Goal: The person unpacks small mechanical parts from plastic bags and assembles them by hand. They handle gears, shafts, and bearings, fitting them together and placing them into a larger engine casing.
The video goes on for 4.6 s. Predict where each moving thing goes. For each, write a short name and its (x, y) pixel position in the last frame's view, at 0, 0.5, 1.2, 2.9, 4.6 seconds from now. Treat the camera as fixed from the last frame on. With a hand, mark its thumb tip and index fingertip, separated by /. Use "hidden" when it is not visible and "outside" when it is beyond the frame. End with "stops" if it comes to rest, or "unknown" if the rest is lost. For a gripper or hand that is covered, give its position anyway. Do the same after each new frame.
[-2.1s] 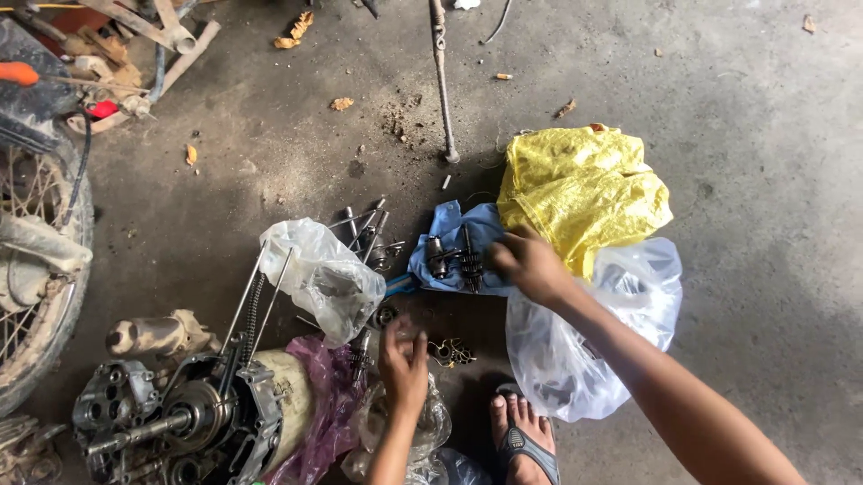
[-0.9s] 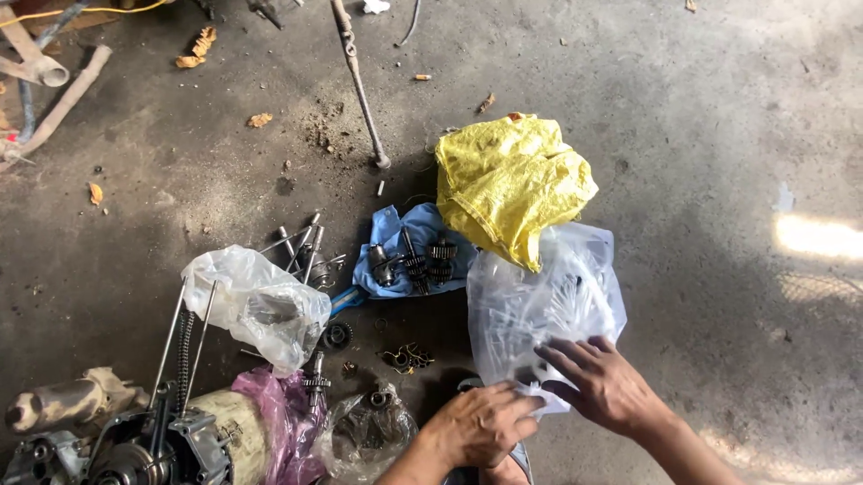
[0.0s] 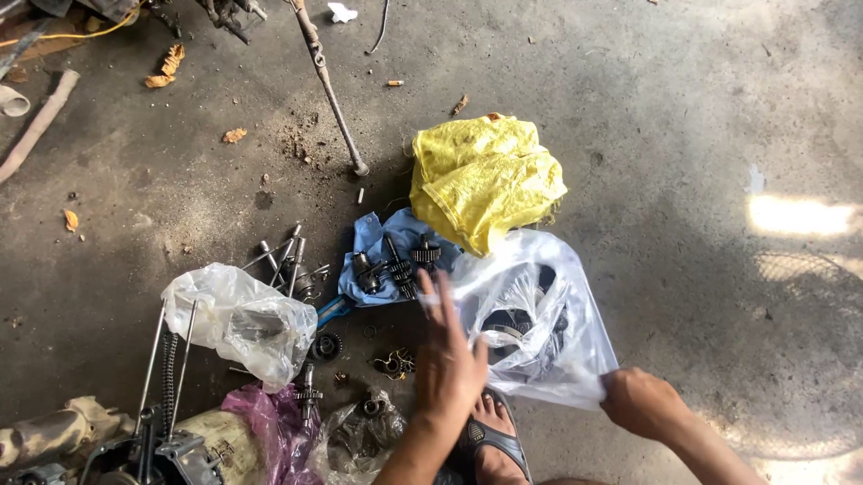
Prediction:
large translucent plastic bag of gears: (537, 321) (541, 317) (531, 317) (476, 336) (562, 420)
clear plastic bag with round clutch part: (519, 330) (519, 330) (517, 331) (587, 317) hidden
left hand: (483, 342)/(438, 273) (494, 339)/(494, 328) (521, 415)/(525, 405) (474, 373)/(451, 334) (556, 433)/(559, 411)
right hand: (601, 395)/(600, 393) (617, 356)/(616, 346) (545, 315)/(555, 269) (735, 257)/(739, 244) unknown

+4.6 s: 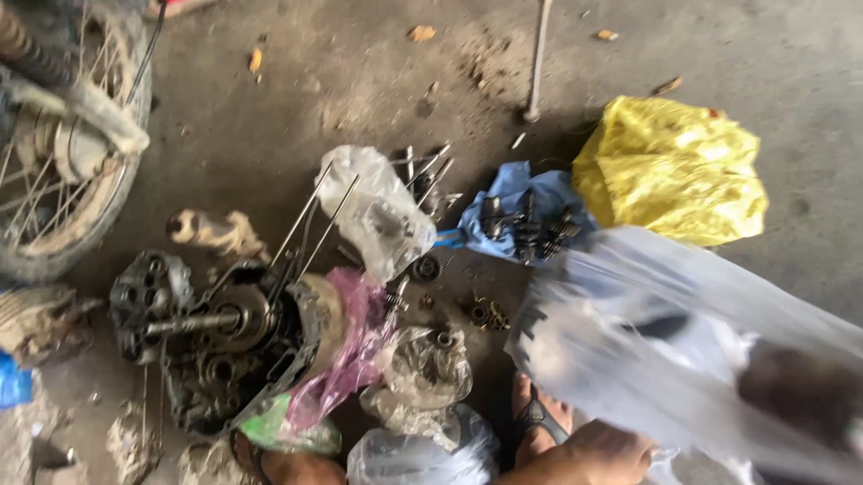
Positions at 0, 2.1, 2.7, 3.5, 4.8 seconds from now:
large translucent plastic bag of gears: (701, 451) (708, 328) stops
clear plastic bag with round clutch part: hidden (599, 342) (581, 325) stops
bluish-white plastic bag with dark parts: (418, 455) hidden (457, 335) (469, 300) (453, 267)

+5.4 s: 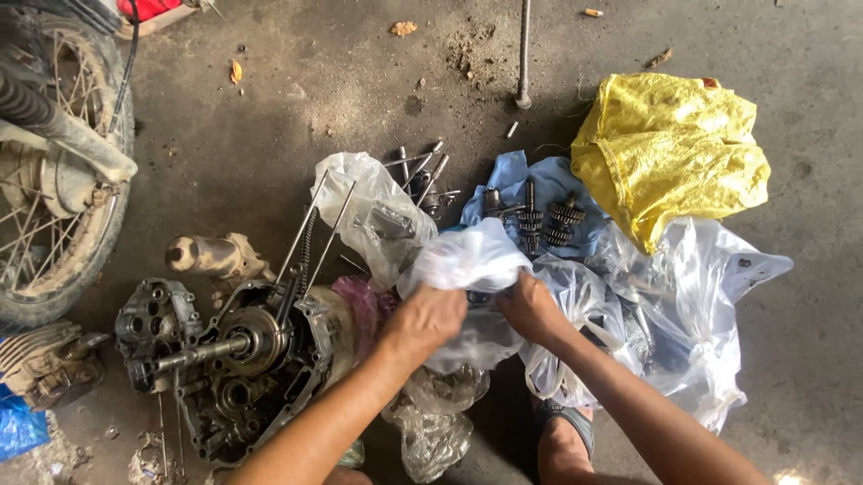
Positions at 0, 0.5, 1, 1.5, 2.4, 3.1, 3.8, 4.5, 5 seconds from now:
large translucent plastic bag of gears: (685, 313) (685, 313) (685, 313) (685, 313) (685, 313) (714, 340) (755, 346) (754, 343) (726, 342)
bluish-white plastic bag with dark parts: (465, 290) (451, 306) (437, 291) (443, 291) (468, 301) (479, 281) stops
left hand: (429, 302)/(446, 284) (421, 301)/(437, 296) (448, 323)/(451, 317) (420, 298)/(419, 259) (488, 378)/(488, 266) (697, 374)/(773, 367) (648, 392)/(636, 391) (669, 406)/(707, 373) (706, 379)/(711, 337)
right hand: (499, 297)/(505, 281) (496, 375)/(461, 356) (477, 338)/(463, 325) (484, 325)/(485, 310) (557, 456)/(537, 421) (756, 396)/(771, 350) (729, 361)/(717, 346) (699, 362)/(719, 325) (687, 370)/(693, 361)

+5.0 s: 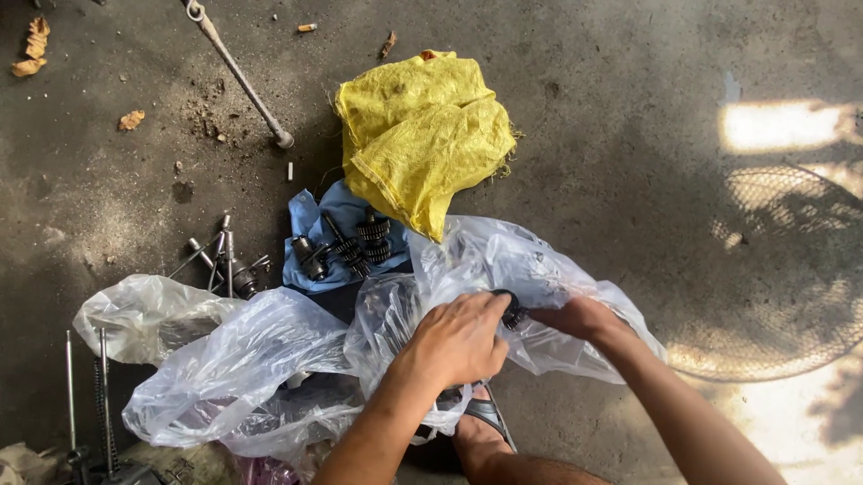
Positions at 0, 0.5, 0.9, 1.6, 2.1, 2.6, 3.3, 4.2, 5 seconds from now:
large translucent plastic bag of gears: (519, 290) (522, 283) (527, 283) (535, 288) (533, 302) (533, 288) (514, 295) (523, 300) (515, 284)
left hand: (498, 344)/(498, 297) (493, 325)/(500, 316) (492, 327)/(499, 307) (509, 376)/(510, 356) (507, 366)/(506, 355) (461, 269)/(478, 210) (474, 305)/(493, 273) (466, 331)/(471, 326) (447, 271)/(450, 262)
right hand: (531, 311)/(538, 296) (545, 288)/(563, 299) (558, 302)/(552, 309) (566, 287)/(589, 287) (553, 319)/(565, 299) (557, 290)/(550, 277) (532, 336)/(529, 323) (522, 310)/(539, 321) (484, 284)/(492, 286)

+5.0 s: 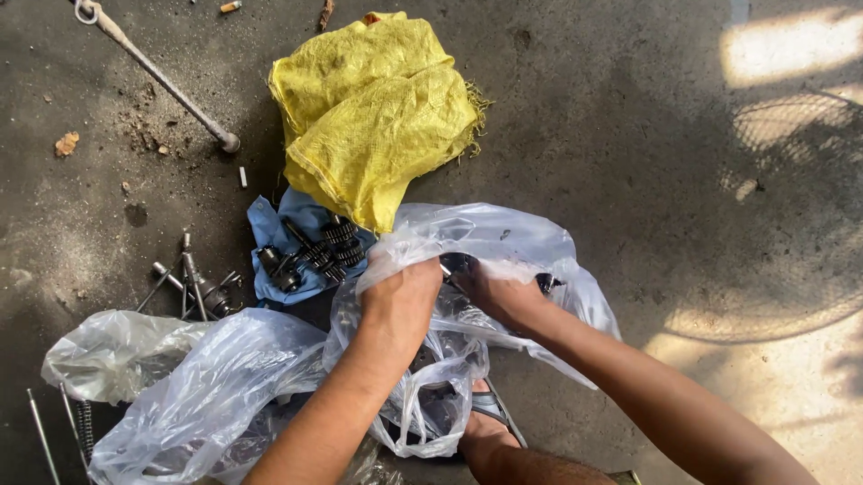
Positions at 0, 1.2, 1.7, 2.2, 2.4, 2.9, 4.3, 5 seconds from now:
large translucent plastic bag of gears: (488, 276) (494, 264) (498, 241) (501, 235) (503, 238) (506, 241) stops
small black ring-shaped gear: hidden hidden hidden (529, 200) (539, 198) (547, 198) (515, 176) (515, 176)
left hand: (413, 268)/(417, 258) (450, 329)/(465, 314) (473, 329)/(481, 304) (473, 320)/(483, 301) (471, 322)/(484, 296) (474, 326)/(484, 301) (470, 341)/(469, 331) (485, 351)/(481, 347)
right hand: (463, 272)/(474, 271) (501, 205)/(495, 188) (556, 244)/(559, 234) (524, 216)/(534, 196) (534, 209)/(532, 191) (539, 209)/(538, 196) (551, 322)/(522, 289) (582, 272)/(578, 265)

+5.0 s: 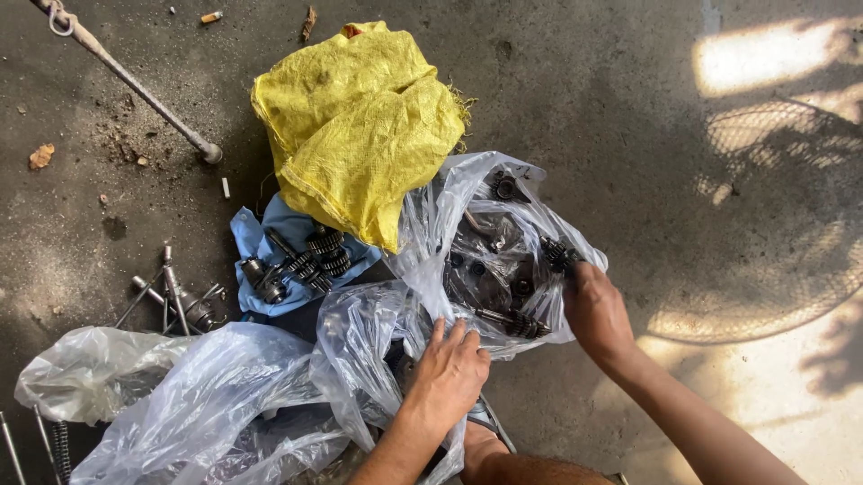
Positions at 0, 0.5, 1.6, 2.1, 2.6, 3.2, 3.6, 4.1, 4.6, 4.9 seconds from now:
steel transmission shaft with stacked gears: (562, 259) (567, 259) (567, 258) (543, 293) (520, 307) (515, 312) (511, 311) (510, 254) (506, 203) (492, 218)
left hand: (477, 362)/(473, 358) (489, 362)/(488, 355) (488, 368)/(487, 363) (514, 318)/(505, 285) (505, 320)/(504, 291) (489, 326)/(486, 300) (483, 325)/(481, 298) (488, 296)/(465, 248) (496, 344)/(492, 314) (486, 368)/(486, 355)
right hand: (571, 279)/(566, 273) (592, 270)/(599, 257) (590, 274)/(579, 266) (569, 302)/(556, 298) (556, 304)/(538, 300) (554, 310)/(537, 306) (546, 309)/(530, 301) (546, 273)/(536, 260) (530, 227)/(526, 211) (577, 258)/(570, 251)

